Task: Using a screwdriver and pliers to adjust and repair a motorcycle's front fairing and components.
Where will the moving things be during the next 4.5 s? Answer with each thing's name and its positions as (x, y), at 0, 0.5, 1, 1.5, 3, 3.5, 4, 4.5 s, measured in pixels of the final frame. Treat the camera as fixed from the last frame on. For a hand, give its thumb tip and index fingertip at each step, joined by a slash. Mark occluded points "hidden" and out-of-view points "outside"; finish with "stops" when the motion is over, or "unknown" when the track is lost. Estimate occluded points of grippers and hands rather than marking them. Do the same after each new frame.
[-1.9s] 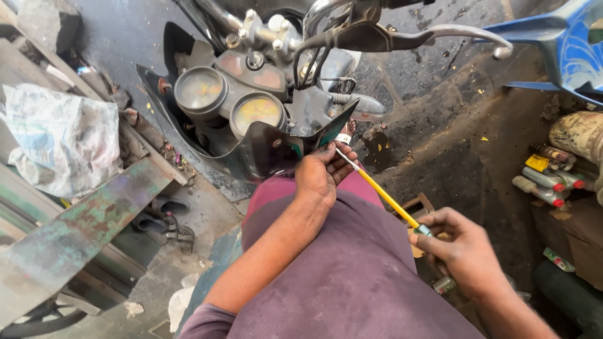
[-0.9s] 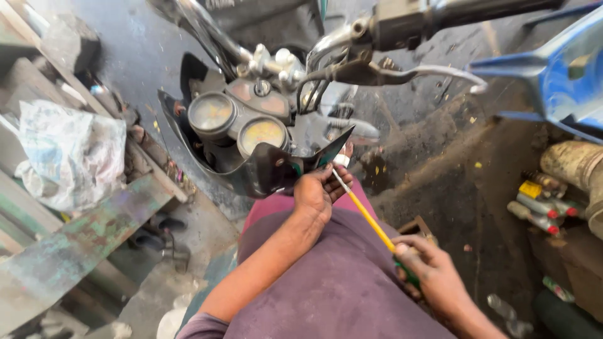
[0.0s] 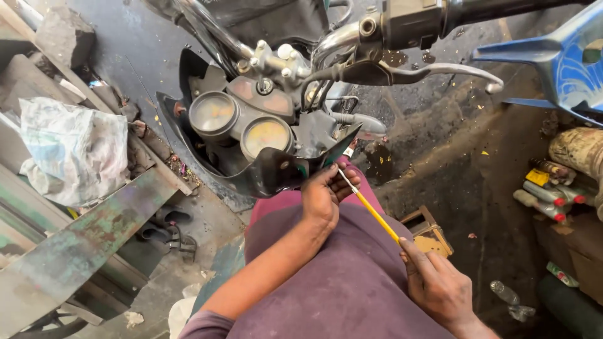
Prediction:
right hand: (404, 256)/(403, 236) (411, 251)/(407, 236) (396, 261)/(406, 244) (404, 252)/(403, 230) (413, 244)/(409, 237) (397, 264)/(402, 252) (398, 250)/(399, 231) (413, 246)/(405, 239)

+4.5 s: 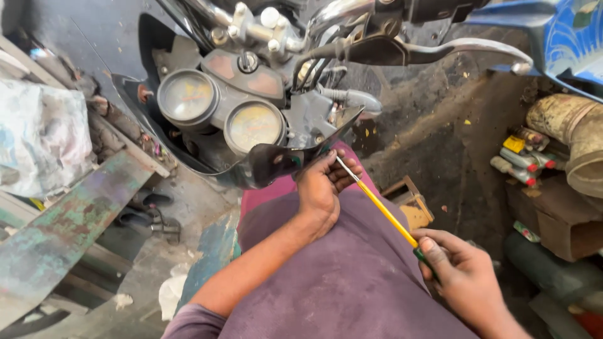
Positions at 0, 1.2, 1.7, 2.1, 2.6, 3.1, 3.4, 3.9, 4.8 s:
right hand: (423, 244)/(413, 234) (419, 240)/(411, 235) (418, 253)/(426, 240) (403, 246)/(413, 230) (419, 237)/(405, 242) (405, 251)/(414, 237) (411, 244)/(414, 230) (407, 253)/(413, 239) (405, 256)/(412, 239)

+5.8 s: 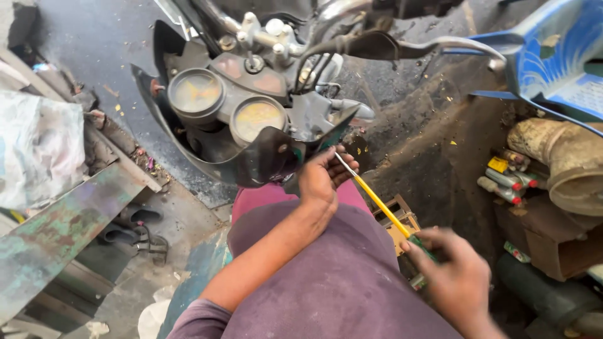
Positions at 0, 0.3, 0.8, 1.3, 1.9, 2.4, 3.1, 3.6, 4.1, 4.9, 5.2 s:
yellow screwdriver with green handle: (389, 215) (381, 208) (382, 221) (381, 214) (392, 215) (383, 208) (390, 217) (386, 203) (387, 214) (387, 211) (383, 209)
left hand: (330, 148)/(341, 150) (327, 151)/(339, 152) (329, 148)/(340, 150) (327, 149)/(339, 150) (328, 148)/(339, 149) (327, 149)/(338, 150) (328, 148)/(340, 150) (326, 148)/(337, 150) (327, 149)/(339, 151) (356, 173)/(365, 170) (356, 171)/(360, 170)
right hand: (405, 247)/(417, 235) (401, 237)/(404, 221) (404, 237)/(392, 234) (398, 243)/(403, 228) (417, 232)/(408, 231) (400, 237)/(403, 223) (402, 249)/(409, 237) (414, 227)/(415, 218) (401, 251)/(410, 239) (421, 227)/(414, 235) (400, 240)/(415, 225)

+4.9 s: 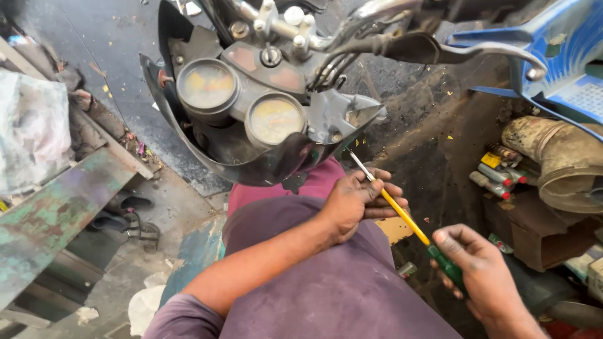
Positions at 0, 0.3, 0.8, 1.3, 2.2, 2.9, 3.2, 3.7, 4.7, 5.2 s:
left hand: (378, 181)/(386, 177) (377, 178)/(381, 177) (377, 174)/(380, 175) (379, 173)/(381, 175) (375, 182)/(378, 183) (343, 154)/(357, 151) (340, 155)/(352, 156) (341, 155)/(351, 157) stops
right hand: (442, 237)/(433, 244) (426, 253)/(442, 238) (440, 244)/(435, 243) (441, 241)/(439, 243) (428, 241)/(417, 251) (424, 251)/(439, 239) (423, 247)/(426, 229) (429, 247)/(415, 242) (426, 243)/(413, 238) (421, 254)/(432, 242)

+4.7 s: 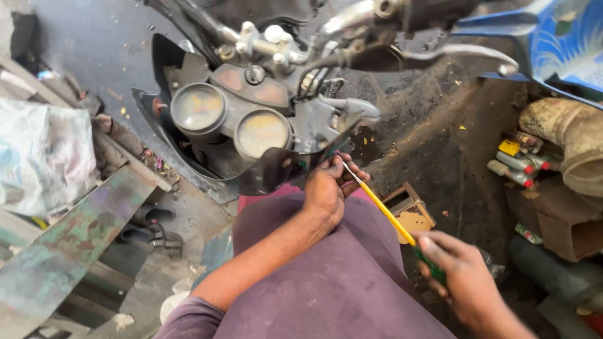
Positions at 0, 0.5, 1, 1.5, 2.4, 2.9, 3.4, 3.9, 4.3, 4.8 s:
right hand: (423, 241)/(412, 236) (415, 252)/(424, 241) (430, 236)/(418, 240) (412, 250)/(421, 238) (401, 260)/(409, 245) (411, 247)/(418, 238) (413, 253)/(418, 246) (415, 245)/(426, 233) (429, 237)/(426, 242) (413, 248)/(421, 230)

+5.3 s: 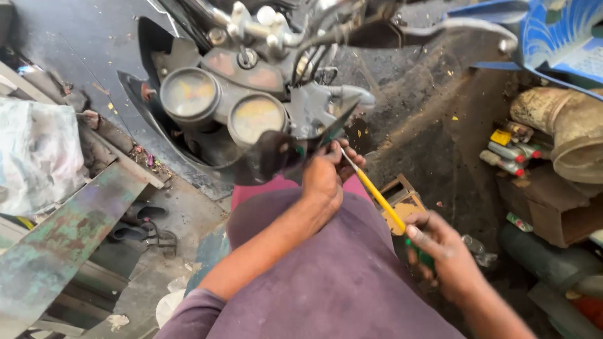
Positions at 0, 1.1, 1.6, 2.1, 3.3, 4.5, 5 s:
yellow screwdriver with green handle: (389, 209) (392, 207) (399, 202) (399, 202) (396, 195) hidden (450, 292)
left hand: (337, 145)/(346, 147) (335, 144)/(343, 144) (360, 168)/(370, 160) (370, 171)/(370, 166) (331, 168)/(317, 125) unknown
right hand: (407, 230)/(401, 231) (407, 243)/(418, 225) (433, 215)/(421, 223) (423, 217)/(422, 220) (422, 225)/(419, 222) unknown

